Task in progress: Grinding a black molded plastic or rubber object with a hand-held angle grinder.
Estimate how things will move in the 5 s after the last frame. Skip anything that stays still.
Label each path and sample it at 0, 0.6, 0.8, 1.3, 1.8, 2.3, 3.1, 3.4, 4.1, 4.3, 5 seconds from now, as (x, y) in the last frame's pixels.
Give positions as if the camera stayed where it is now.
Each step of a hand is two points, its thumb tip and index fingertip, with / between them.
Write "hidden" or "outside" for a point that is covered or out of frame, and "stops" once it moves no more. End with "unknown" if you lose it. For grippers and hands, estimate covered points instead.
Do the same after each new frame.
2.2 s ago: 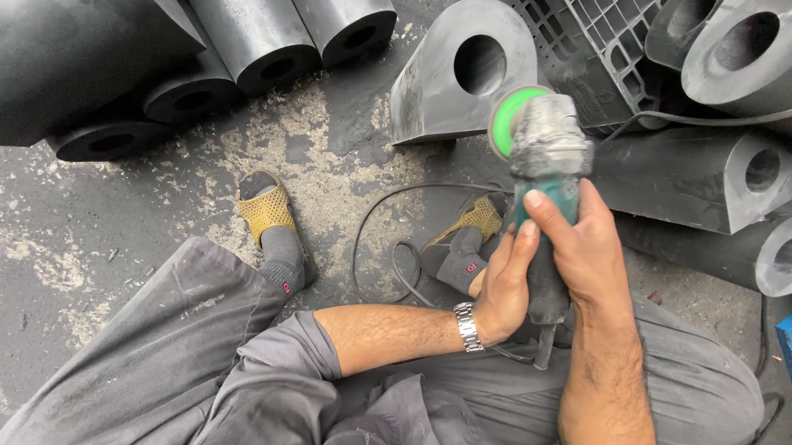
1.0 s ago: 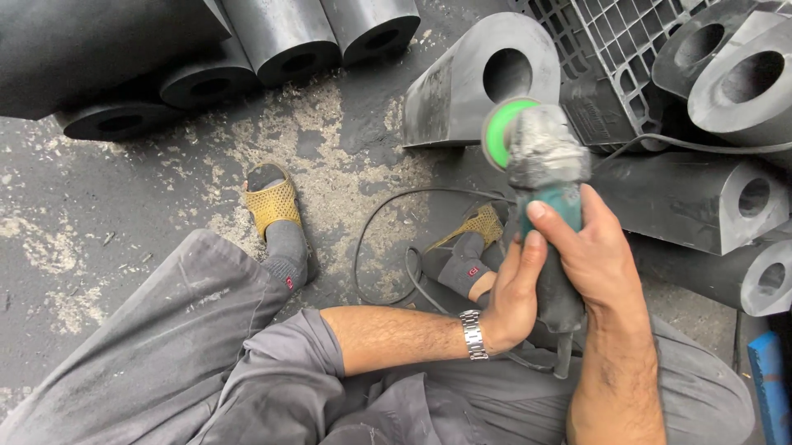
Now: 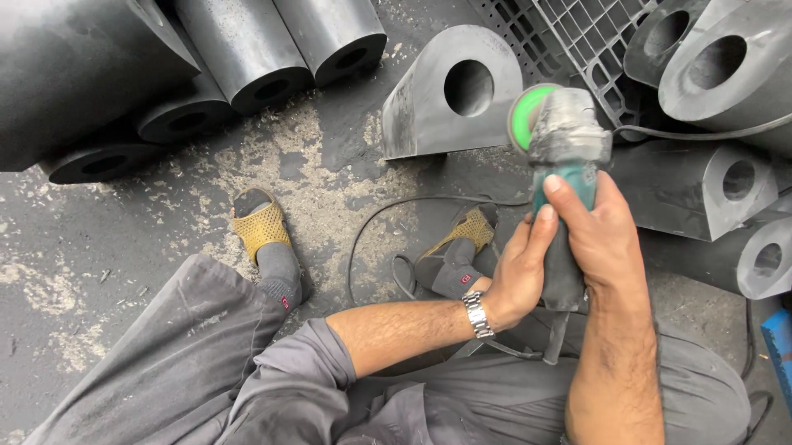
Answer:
teal angle grinder with green disc: (564, 188) (524, 196) (514, 159) (527, 198) (545, 142) (517, 132) (522, 122) (536, 114) (499, 132) (519, 111) (502, 198)
left hand: (543, 213)/(562, 215) (508, 235)/(532, 227) (496, 198)/(529, 195) (513, 233)/(529, 215) (528, 172)/(549, 172) (499, 163)/(522, 164) (501, 161)/(530, 156) (518, 149)/(541, 155) (486, 173)/(507, 141) (508, 154)/(526, 143) (494, 236)/(500, 204)
right hand: (552, 180)/(555, 176) (502, 204)/(518, 190) (492, 165)/(505, 157) (510, 200)/(517, 188) (536, 136)/(537, 135) (504, 126)/(508, 124) (502, 121)/(511, 112) (518, 105)/(519, 107) (480, 135)/(488, 120) (497, 114)/(506, 101) (483, 202)/(485, 175)

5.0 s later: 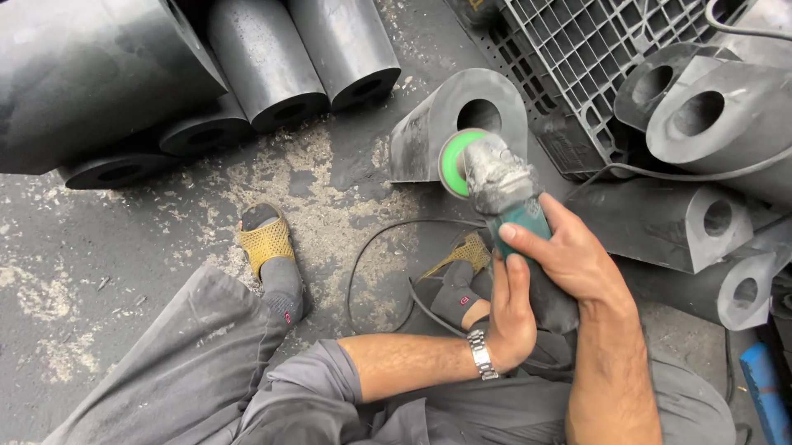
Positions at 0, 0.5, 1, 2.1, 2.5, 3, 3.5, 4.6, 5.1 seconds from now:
teal angle grinder with green disc: (520, 225) (529, 212) (522, 212) (520, 194) (569, 204) (566, 203) (560, 165) (561, 177) (542, 149)
left hand: (512, 260)/(515, 231) (518, 247)/(525, 232) (511, 249)/(511, 225) (507, 231)/(523, 219) (556, 233)/(561, 222) (551, 232)/(557, 223) (542, 192)/(554, 186) (537, 196)/(558, 203) (518, 176)/(543, 174)
right hand: (504, 227)/(504, 203) (513, 211)/(517, 198) (505, 216)/(510, 200) (504, 195)/(507, 178) (560, 197)/(552, 191) (557, 197)/(551, 195) (553, 155)/(546, 155) (555, 156)/(544, 167) (533, 138)/(532, 142)

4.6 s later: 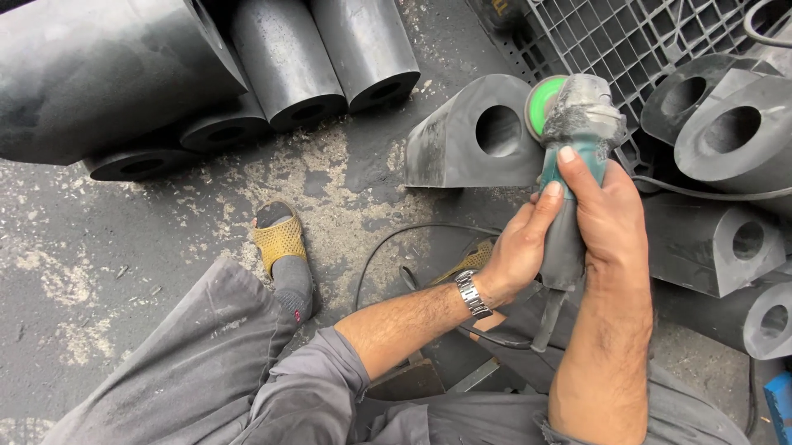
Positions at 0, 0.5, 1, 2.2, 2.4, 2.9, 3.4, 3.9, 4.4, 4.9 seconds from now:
teal angle grinder with green disc: (574, 171) (555, 143) (538, 147) (553, 207) (536, 219) (547, 212) (544, 191) (540, 211) (544, 209) (550, 162)
left hand: (549, 190)/(571, 198) (529, 170)/(555, 168) (520, 181)/(547, 170) (547, 216)/(508, 228) (532, 227)/(491, 242) (540, 225)/(513, 226) (540, 202)/(496, 216) (536, 229)/(502, 236) (535, 222)/(520, 230) (543, 176)/(541, 186)
right hand: (567, 149)/(556, 161) (545, 131)/(544, 136) (526, 143)/(531, 144) (566, 194)/(545, 193) (550, 204)/(529, 201) (562, 197)/(540, 193) (564, 172)/(540, 170) (560, 203)/(537, 199) (556, 195)/(536, 193) (557, 147)/(538, 151)

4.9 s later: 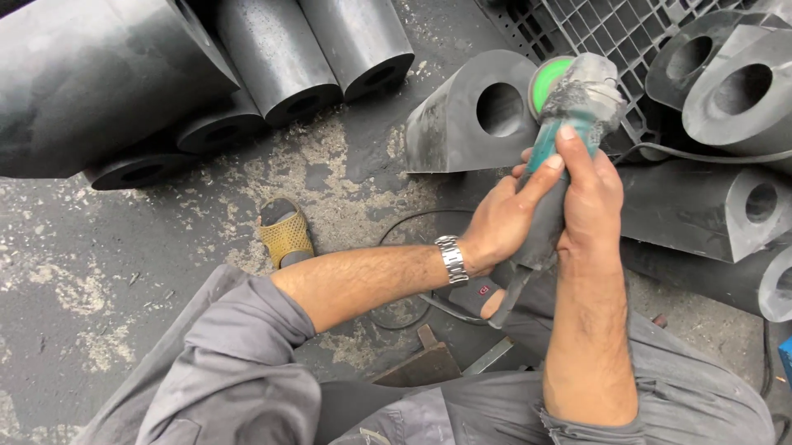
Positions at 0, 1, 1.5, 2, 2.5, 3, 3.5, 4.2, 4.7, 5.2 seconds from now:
teal angle grinder with green disc: (561, 148) (562, 164) (544, 218) (525, 219) (530, 185) (521, 201) (669, 238) (681, 246) (661, 250) (639, 244)
black D-shaped rubber block with hole: (474, 117) (474, 117) (474, 117) (474, 117) (474, 117) (474, 117) (474, 117) (493, 120) (501, 120) (489, 141)
left hand: (554, 163)/(553, 174) (558, 183)/(542, 187) (540, 244)/(531, 232) (521, 243)/(518, 228) (522, 210)/(521, 205) (515, 229)/(511, 220) (574, 186)/(549, 162) (569, 97)/(571, 48) (472, 154)/(496, 101) (531, 214)/(510, 159)
right hand: (568, 132)/(548, 138) (565, 149)/(545, 156) (540, 211)/(530, 207) (520, 213)/(511, 204) (529, 175)/(514, 175) (520, 196)/(509, 195) (706, 232)/(665, 220) (738, 239)/(682, 218) (708, 240)/(656, 223) (674, 233)/(633, 219)

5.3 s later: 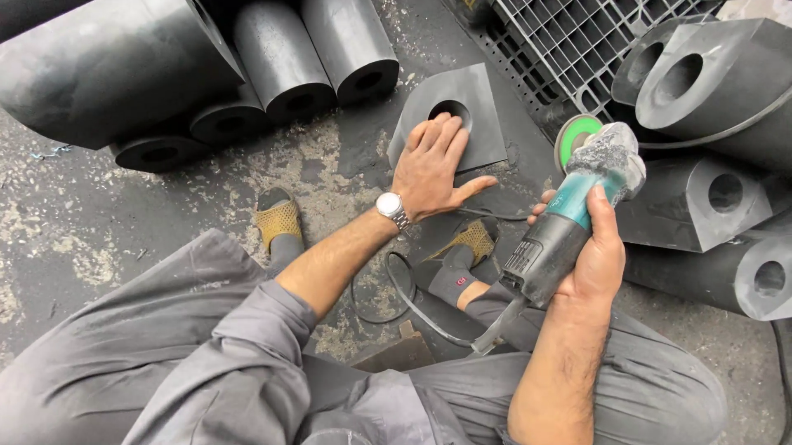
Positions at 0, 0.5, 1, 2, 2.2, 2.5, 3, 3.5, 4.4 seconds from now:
teal angle grinder with green disc: (574, 205) (576, 197) (565, 193) (519, 198) (505, 186) (492, 162) (496, 167) (494, 177) (481, 149)
black D-shaped rubber block with hole: (448, 124) (454, 119) (442, 124) (428, 133) stops
left hand: (492, 180)/(465, 135) (482, 134)/(461, 76) (507, 137)/(491, 77) (507, 237)/(489, 223) (495, 217)/(479, 207) (479, 196)/(468, 190) (484, 194)/(469, 188) (482, 204)/(465, 194) (474, 183)/(460, 178)
right hand: (601, 189)/(569, 184) (592, 182)/(566, 178) (578, 183)/(556, 178) (529, 182)/(514, 186) (511, 165)/(497, 174) (493, 142)/(484, 152) (501, 143)/(488, 155) (501, 153)/(486, 165) (478, 126)/(473, 138)

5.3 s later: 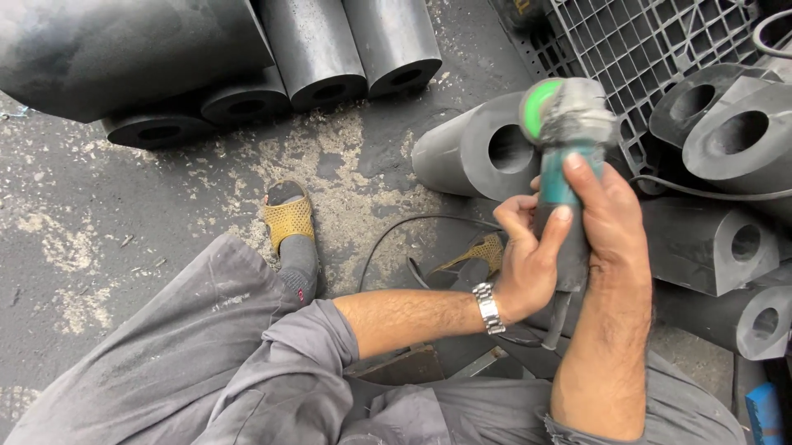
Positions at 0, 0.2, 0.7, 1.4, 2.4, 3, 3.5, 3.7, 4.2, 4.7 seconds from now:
teal angle grinder with green disc: (569, 178) (560, 181) (686, 260) (693, 261) (706, 260) (685, 249) (678, 245) (675, 247) (684, 247) (681, 242)
black D-shaped rubber block with hole: (480, 148) (480, 148) (504, 140) (516, 134) (519, 132) (412, 121) (359, 120) (361, 128) (355, 137) (410, 110)
left hand: (561, 216)/(538, 204) (557, 221)/(534, 209) (571, 147)/(563, 91) (522, 180)/(539, 127) (556, 188)/(539, 153) (415, 101)/(362, 105) (341, 123)/(275, 98) (461, 168)/(462, 117) (477, 182)/(437, 155) (489, 109)/(454, 106)
right hand: (575, 158)/(553, 166) (566, 164)/(549, 170) (745, 264)/(689, 238) (761, 265)/(701, 232) (768, 266)/(709, 238) (745, 253)/(691, 226) (738, 242)/(681, 221) (732, 243)/(675, 222) (736, 239)/(679, 221) (732, 236)/(677, 217)

